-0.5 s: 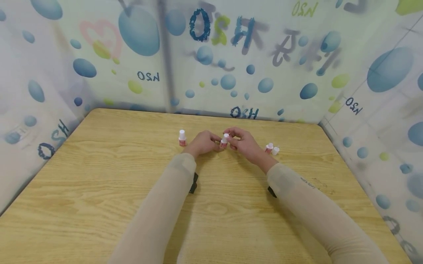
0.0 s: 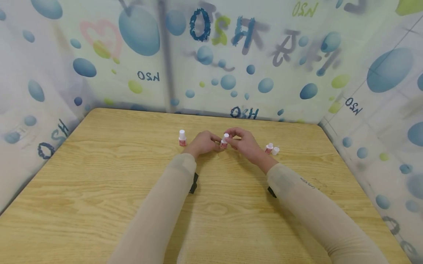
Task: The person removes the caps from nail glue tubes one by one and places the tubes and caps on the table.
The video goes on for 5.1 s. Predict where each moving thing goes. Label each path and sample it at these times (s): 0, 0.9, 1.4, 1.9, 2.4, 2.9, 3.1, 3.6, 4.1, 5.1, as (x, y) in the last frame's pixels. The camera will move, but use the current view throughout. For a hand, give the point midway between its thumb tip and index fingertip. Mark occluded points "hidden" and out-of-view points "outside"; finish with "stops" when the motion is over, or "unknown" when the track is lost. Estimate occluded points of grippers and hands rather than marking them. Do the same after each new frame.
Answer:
white nail glue cap with brush: (225, 137) (225, 137) (226, 136) (226, 137) (226, 137) (226, 137) (225, 137) (226, 136) (225, 137) (232, 129)
right hand: (222, 136) (222, 135) (221, 134) (223, 134) (222, 136) (222, 135) (221, 134) (222, 135) (222, 135) (230, 127)

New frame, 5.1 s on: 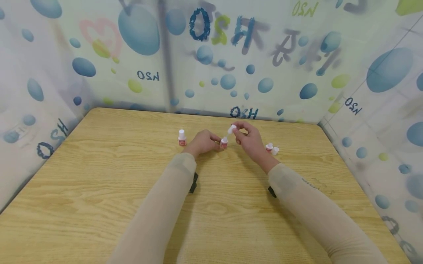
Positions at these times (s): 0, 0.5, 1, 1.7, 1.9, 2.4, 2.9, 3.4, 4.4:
white nail glue cap with brush: (232, 129) (236, 127) (236, 125) (233, 138) (234, 139) (233, 143) stops
right hand: (229, 127) (233, 124) (234, 125) (227, 137) (228, 141) (228, 146) (228, 145) (229, 146) (220, 160)

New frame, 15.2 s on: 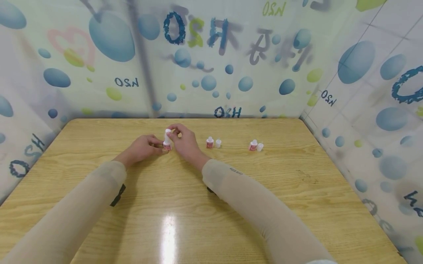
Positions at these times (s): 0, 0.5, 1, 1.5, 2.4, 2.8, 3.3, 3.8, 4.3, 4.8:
white nail glue cap with brush: (168, 133) (170, 132) (172, 130) (174, 128) (172, 127) (171, 132) (173, 139) (176, 144) stops
right hand: (164, 131) (166, 130) (169, 129) (171, 127) (169, 127) (166, 131) (167, 140) (172, 145) stops

